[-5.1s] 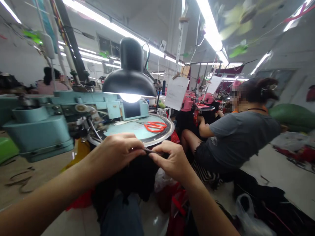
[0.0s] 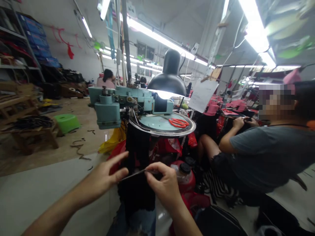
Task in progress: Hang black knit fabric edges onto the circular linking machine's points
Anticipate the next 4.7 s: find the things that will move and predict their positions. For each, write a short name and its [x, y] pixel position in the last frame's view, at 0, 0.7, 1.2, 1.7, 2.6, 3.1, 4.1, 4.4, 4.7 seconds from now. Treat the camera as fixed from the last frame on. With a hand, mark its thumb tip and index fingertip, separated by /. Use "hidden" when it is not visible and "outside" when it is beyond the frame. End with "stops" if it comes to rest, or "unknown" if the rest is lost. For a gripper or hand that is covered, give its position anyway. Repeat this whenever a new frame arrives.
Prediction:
black knit fabric with grey edge: [136, 191] [165, 152] [162, 149] [158, 151] [159, 150] [164, 151] [166, 155] [168, 153] [170, 148]
left hand: [125, 166]/[127, 160] [163, 133]/[165, 138] [163, 132]/[161, 134] [163, 132]/[161, 134] [164, 132]/[162, 133] [164, 131]/[162, 132] [165, 133]/[165, 133] [163, 132]/[164, 133] [161, 130]/[160, 134]
right hand: [146, 173]/[144, 172] [173, 143]/[166, 140] [160, 137]/[157, 139] [162, 137]/[159, 139] [166, 137]/[165, 140] [172, 136]/[172, 139] [174, 140]/[170, 142] [180, 137]/[178, 137] [189, 142]/[190, 143]

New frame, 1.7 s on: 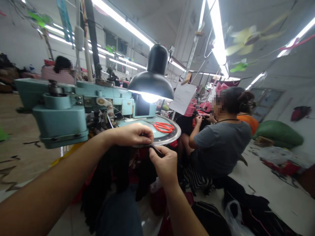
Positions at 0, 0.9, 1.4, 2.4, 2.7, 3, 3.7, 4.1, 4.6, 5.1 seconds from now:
black knit fabric with grey edge: [148, 168] [150, 166] [155, 165] [157, 171] [159, 167] [161, 160] [154, 167] [152, 167] [150, 168] [147, 169]
left hand: [153, 143]/[150, 144] [154, 143]/[150, 144] [154, 142]/[150, 142] [155, 144]/[153, 143] [152, 142]/[152, 143] [150, 141]/[148, 145] [156, 143]/[150, 143] [155, 142]/[149, 142] [150, 141]/[146, 141] [146, 141]/[142, 142]
right hand: [151, 149]/[147, 151] [157, 149]/[155, 152] [163, 147]/[162, 149] [165, 150]/[161, 153] [171, 146]/[168, 145] [180, 149]/[180, 150] [164, 148]/[163, 160] [165, 149]/[163, 150] [166, 147]/[165, 149] [164, 149]/[162, 147]

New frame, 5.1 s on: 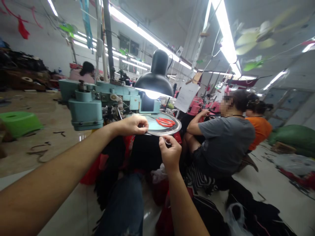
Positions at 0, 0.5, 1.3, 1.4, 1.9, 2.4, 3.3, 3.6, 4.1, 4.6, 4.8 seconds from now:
left hand: [147, 131]/[144, 131] [154, 134]/[150, 133] [149, 133]/[149, 134] [149, 133]/[150, 135] [150, 131]/[147, 133] [151, 131]/[148, 133] [151, 131]/[148, 133] [150, 131]/[147, 131] [148, 134]/[147, 133] [149, 133]/[145, 133] [151, 134]/[149, 133]
right hand: [161, 138]/[160, 137] [162, 138]/[161, 144] [165, 138]/[164, 139] [163, 140]/[163, 141] [153, 136]/[151, 139] [159, 138]/[158, 137] [160, 140]/[156, 143] [160, 139]/[159, 138] [158, 139]/[156, 144] [158, 142]/[160, 143] [160, 142]/[161, 145]

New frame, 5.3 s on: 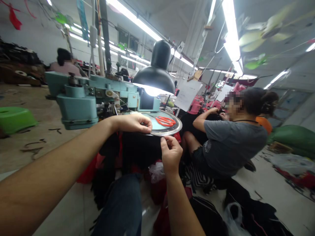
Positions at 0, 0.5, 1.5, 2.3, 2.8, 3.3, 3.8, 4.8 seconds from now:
left hand: [151, 133]/[147, 132] [150, 132]/[147, 132] [151, 132]/[148, 132] [159, 132]/[154, 132] [159, 131]/[154, 133] [159, 131]/[154, 132] [160, 131]/[154, 132] [162, 133]/[156, 133]
right hand: [164, 138]/[163, 138] [164, 137]/[163, 138] [162, 137]/[161, 138] [155, 137]/[154, 135] [157, 137]/[155, 138] [159, 137]/[157, 137] [160, 137]/[157, 137] [161, 136]/[158, 137]

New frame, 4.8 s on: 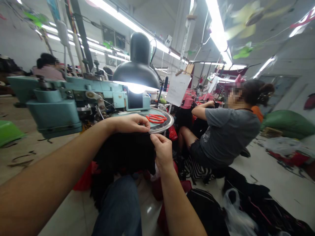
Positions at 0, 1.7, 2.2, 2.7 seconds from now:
black knit fabric with grey edge: [129, 153] [131, 158] [97, 207] [158, 188]
left hand: [150, 131]/[146, 132] [148, 139]/[150, 136] [139, 206]/[145, 194] [148, 185]/[141, 187]

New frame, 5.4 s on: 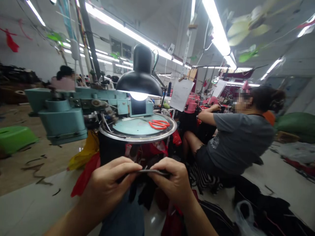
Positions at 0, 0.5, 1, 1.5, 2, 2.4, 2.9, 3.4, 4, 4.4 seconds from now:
black knit fabric with grey edge: [146, 188] [148, 190] [149, 193] [147, 177] [135, 165] [134, 166] [131, 168] [133, 165] stops
left hand: [137, 173]/[143, 171] [132, 164]/[130, 164] [132, 186]/[133, 167] [134, 163]/[138, 164] [140, 143]/[138, 144] [139, 140]/[138, 143] [140, 143]/[137, 145] [141, 140]/[138, 143] stops
right hand: [148, 175]/[149, 173] [155, 173]/[157, 174] [148, 176]/[150, 178] [166, 169]/[161, 168] [138, 148]/[138, 146] [138, 145]/[137, 145] [137, 145]/[139, 149] [138, 146]/[137, 148] [140, 146]/[141, 147] [140, 145]/[140, 147]

